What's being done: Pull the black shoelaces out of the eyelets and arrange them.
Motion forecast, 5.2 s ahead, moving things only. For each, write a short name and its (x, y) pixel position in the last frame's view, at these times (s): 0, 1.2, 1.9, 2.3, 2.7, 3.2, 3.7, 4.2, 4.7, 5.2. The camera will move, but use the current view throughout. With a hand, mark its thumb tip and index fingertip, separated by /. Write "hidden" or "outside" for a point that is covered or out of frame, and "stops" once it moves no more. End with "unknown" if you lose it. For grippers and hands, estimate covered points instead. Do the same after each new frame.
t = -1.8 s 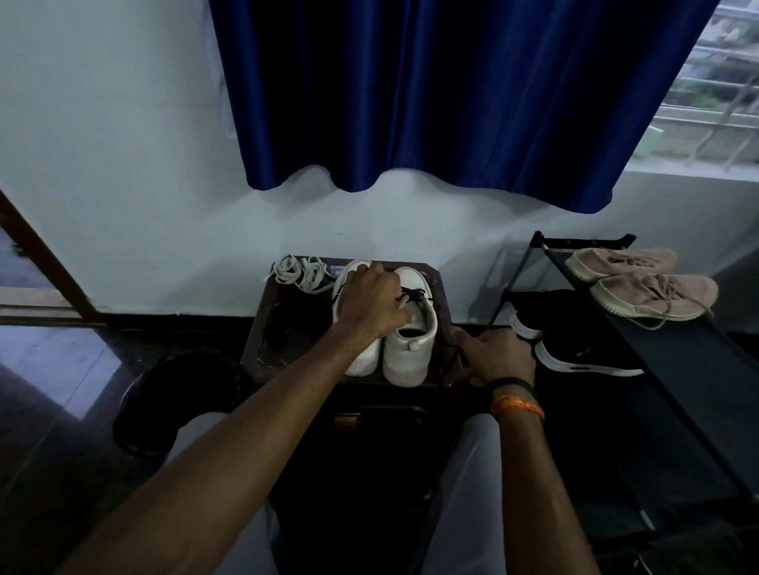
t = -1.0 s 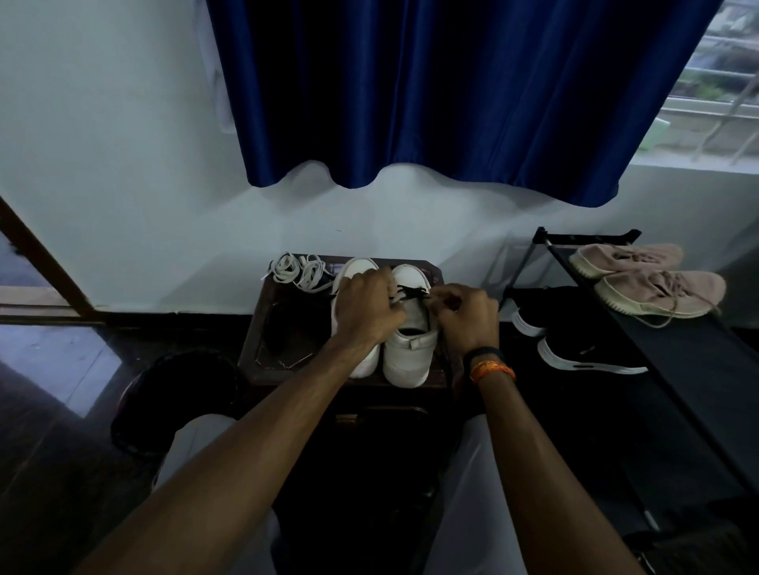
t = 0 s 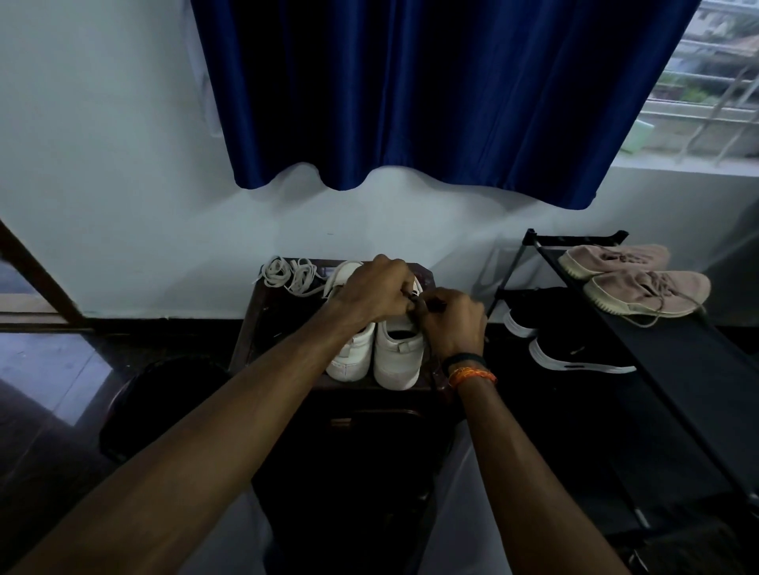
black shoelace: (412, 295) (397, 292) (412, 298) (396, 293) (398, 293) (397, 293) (411, 298) (406, 303) (410, 297) (402, 297)
left hand: (408, 306)/(409, 298) (358, 259)/(371, 259) (405, 295)/(403, 295) (346, 258)/(348, 260) (364, 279)/(366, 261) (389, 308)/(384, 296) (391, 311)/(380, 291) (392, 307)/(380, 313) (385, 314)/(377, 315) (386, 311)/(379, 320)
right hand: (418, 300)/(419, 297) (419, 297)/(421, 301) (415, 299)/(419, 301) (420, 297)/(420, 297) (415, 304)/(409, 287) (410, 303)/(408, 298) (451, 289)/(440, 291) (408, 319)/(401, 306) (436, 294)/(436, 292) (422, 297)/(415, 297)

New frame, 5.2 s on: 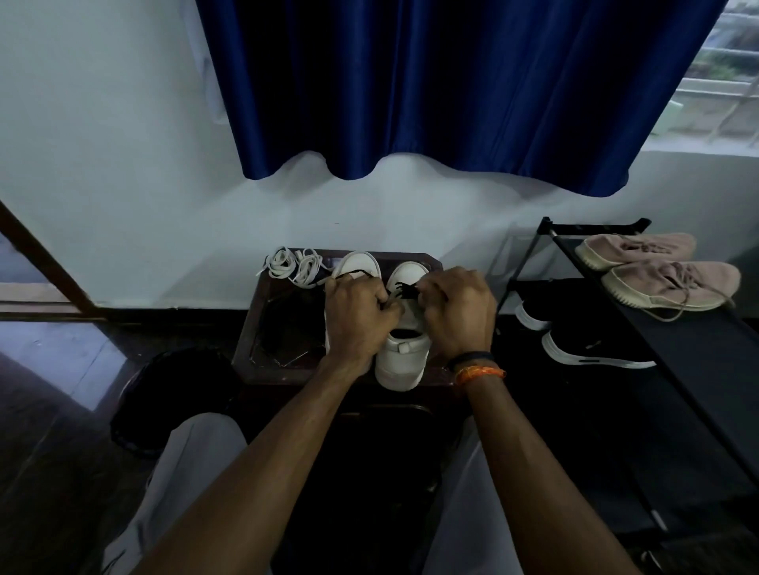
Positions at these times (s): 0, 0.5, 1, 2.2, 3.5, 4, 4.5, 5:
left hand: (393, 305)/(386, 314) (395, 307)/(388, 313) (398, 306)/(388, 310) (406, 299)/(409, 298) (397, 264)/(403, 259) (408, 278)/(413, 280) (412, 290)/(427, 282) (409, 280)/(408, 282)
right hand: (431, 290)/(424, 290) (414, 308)/(406, 287) (440, 299)/(438, 298) (425, 295)/(429, 298) (430, 293)/(430, 293) (428, 291)/(429, 296) (429, 293)/(428, 297) (432, 290)/(432, 302)

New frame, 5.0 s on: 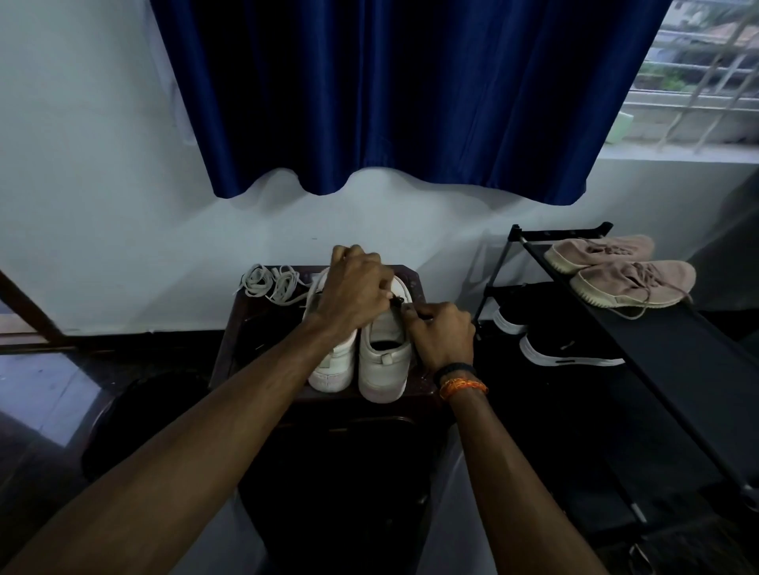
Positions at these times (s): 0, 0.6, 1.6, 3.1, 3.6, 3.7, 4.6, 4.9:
black shoelace: (396, 301) (385, 301) (397, 301) (396, 301) (383, 303) (381, 303) (380, 303) (393, 302)
left hand: (384, 292)/(384, 294) (355, 279)/(368, 251) (394, 305)/(402, 299) (373, 312)/(362, 315) stops
right hand: (406, 301)/(408, 313) (409, 302)/(405, 312) (411, 303)/(413, 327) (439, 294)/(430, 295) (392, 317)/(381, 307) (392, 310)/(381, 305) (393, 309)/(390, 310) (436, 305)/(432, 304)

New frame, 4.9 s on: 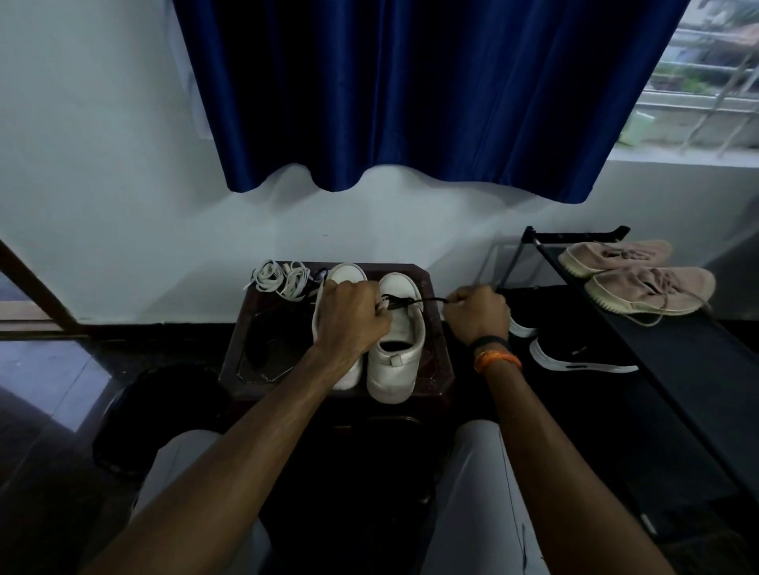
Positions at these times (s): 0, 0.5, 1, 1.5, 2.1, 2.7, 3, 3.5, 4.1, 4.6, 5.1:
black shoelace: (404, 301) (389, 300) (400, 301) (405, 300) (410, 300) (393, 298) (406, 301) (392, 295) (411, 301) (384, 295) (411, 302)
left hand: (382, 311)/(375, 317) (379, 304)/(373, 313) (381, 309)/(376, 314) (398, 305)/(399, 298) (402, 301)/(406, 295) (359, 274)/(367, 269) (402, 309)/(410, 300) (341, 254)/(346, 253) (404, 298)/(410, 302) (319, 252)/(316, 250) (409, 303)/(412, 299)
right hand: (448, 305)/(443, 305) (402, 316)/(404, 320) (438, 307)/(443, 314) (404, 307)/(420, 304) (420, 305)/(421, 306) (425, 304)/(425, 310) (425, 305)/(423, 307) (427, 303)/(427, 309) (423, 303)/(421, 303) (425, 304)/(422, 308) (425, 306)/(426, 309)

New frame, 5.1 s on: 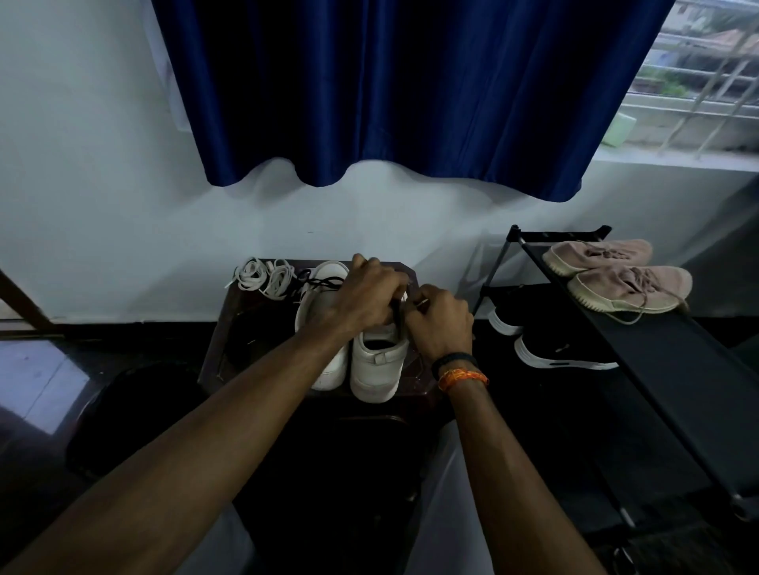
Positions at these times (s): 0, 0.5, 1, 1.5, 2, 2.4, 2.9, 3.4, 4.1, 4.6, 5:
black shoelace: (396, 301) (374, 295) (384, 299) (374, 296) (378, 298) (381, 298) (381, 300) (390, 295) (387, 295) (379, 300) (387, 296)
left hand: (395, 302)/(397, 298) (337, 254)/(338, 253) (360, 295)/(360, 287) (368, 311)/(361, 312) stops
right hand: (411, 305)/(411, 308) (414, 304)/(414, 309) (397, 308)/(391, 291) (391, 302)/(395, 302) (378, 305)/(372, 299) (400, 294)/(393, 292) (379, 310)/(375, 306) (424, 286)/(428, 290) (416, 290)/(417, 296) (380, 310)/(377, 303) (437, 279)/(438, 282)

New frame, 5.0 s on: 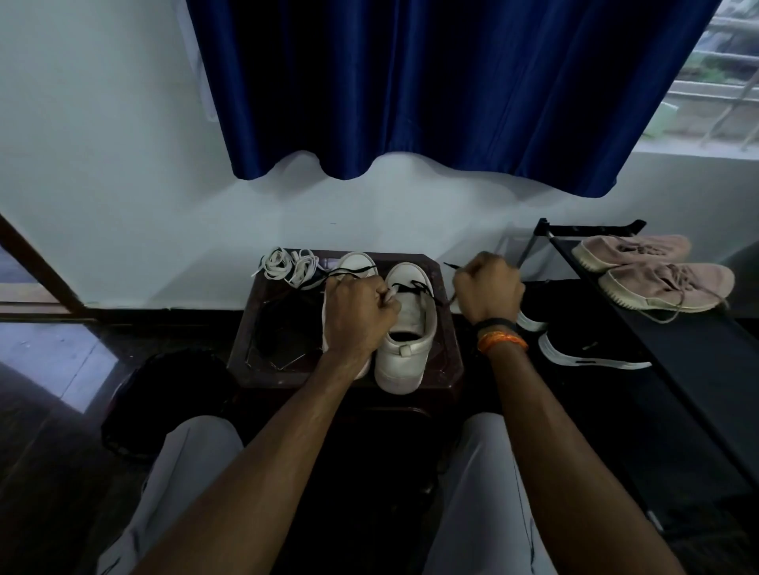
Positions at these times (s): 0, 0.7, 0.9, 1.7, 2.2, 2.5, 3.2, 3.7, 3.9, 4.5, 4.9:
black shoelace: (414, 288) (409, 289) (411, 289) (417, 289) (408, 288) (398, 288) (402, 288) (399, 285) (410, 284) (402, 285) (412, 287)
left hand: (392, 298)/(388, 307) (396, 297)/(391, 303) (396, 297)/(392, 302) (396, 295)/(402, 288) (387, 291)/(394, 282) (387, 291)/(387, 277) (380, 291)/(381, 277) stops
right hand: (466, 272)/(466, 275) (421, 289)/(431, 304) (436, 305)/(430, 303) (438, 288)/(442, 287) (413, 295)/(408, 283) (405, 280)/(410, 278) (412, 293)/(397, 286) (409, 282)/(413, 281) (447, 278)/(444, 277) (418, 278)/(410, 274) (433, 275)/(424, 266)

